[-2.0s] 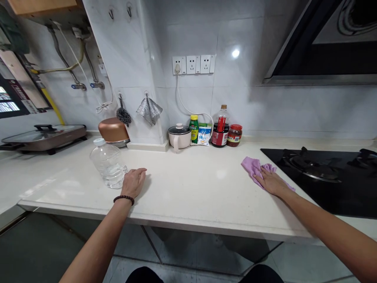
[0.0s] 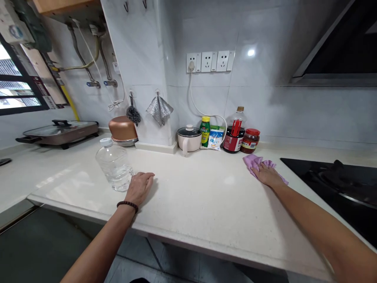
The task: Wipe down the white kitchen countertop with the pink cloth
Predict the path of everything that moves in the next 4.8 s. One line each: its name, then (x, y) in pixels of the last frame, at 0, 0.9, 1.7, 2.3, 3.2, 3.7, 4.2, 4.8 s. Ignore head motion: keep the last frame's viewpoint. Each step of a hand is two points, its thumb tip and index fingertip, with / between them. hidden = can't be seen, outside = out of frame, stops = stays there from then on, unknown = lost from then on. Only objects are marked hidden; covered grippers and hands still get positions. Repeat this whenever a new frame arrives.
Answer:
pink cloth: (260, 168) (274, 212) (244, 171) (248, 199) (222, 165) (217, 176) (217, 213) (200, 166)
right hand: (250, 169)/(255, 164) (265, 224)/(260, 204) (236, 172)/(239, 166) (240, 207)/(238, 192) (215, 168)/(219, 162) (209, 181)/(212, 172) (212, 229)/(207, 208) (192, 170)/(196, 163)

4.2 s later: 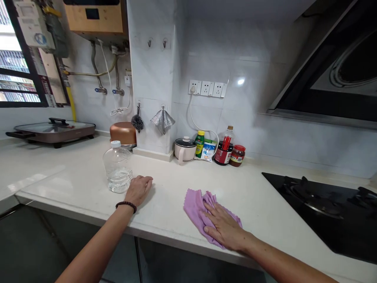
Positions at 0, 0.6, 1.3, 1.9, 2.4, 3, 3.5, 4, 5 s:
pink cloth: (207, 215) (193, 174) (175, 207) (277, 217) (284, 220) (205, 199) (175, 183) (202, 206) (246, 210)
right hand: (203, 229)/(198, 212) (186, 177)/(190, 172) (170, 221)/(168, 205) (276, 229)/(268, 218) (285, 238)/(273, 224) (197, 209)/(198, 196) (165, 189)/(169, 179) (199, 218)/(195, 204) (232, 219)/(230, 208)

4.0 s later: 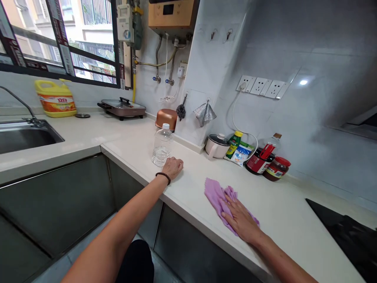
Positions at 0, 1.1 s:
pink cloth: (226, 204) (275, 230)
right hand: (222, 213)/(219, 200) (255, 231)/(255, 220)

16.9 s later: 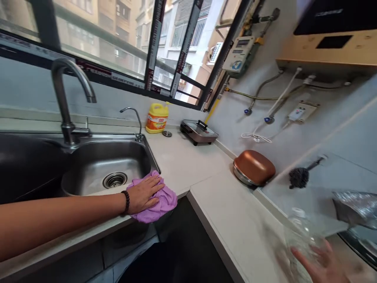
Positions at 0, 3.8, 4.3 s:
pink cloth: (153, 197) (261, 229) (222, 183)
clear plastic water bottle: (304, 245) outside outside
left hand: (157, 199)/(165, 187) (279, 250)/(270, 227) (228, 187)/(227, 182)

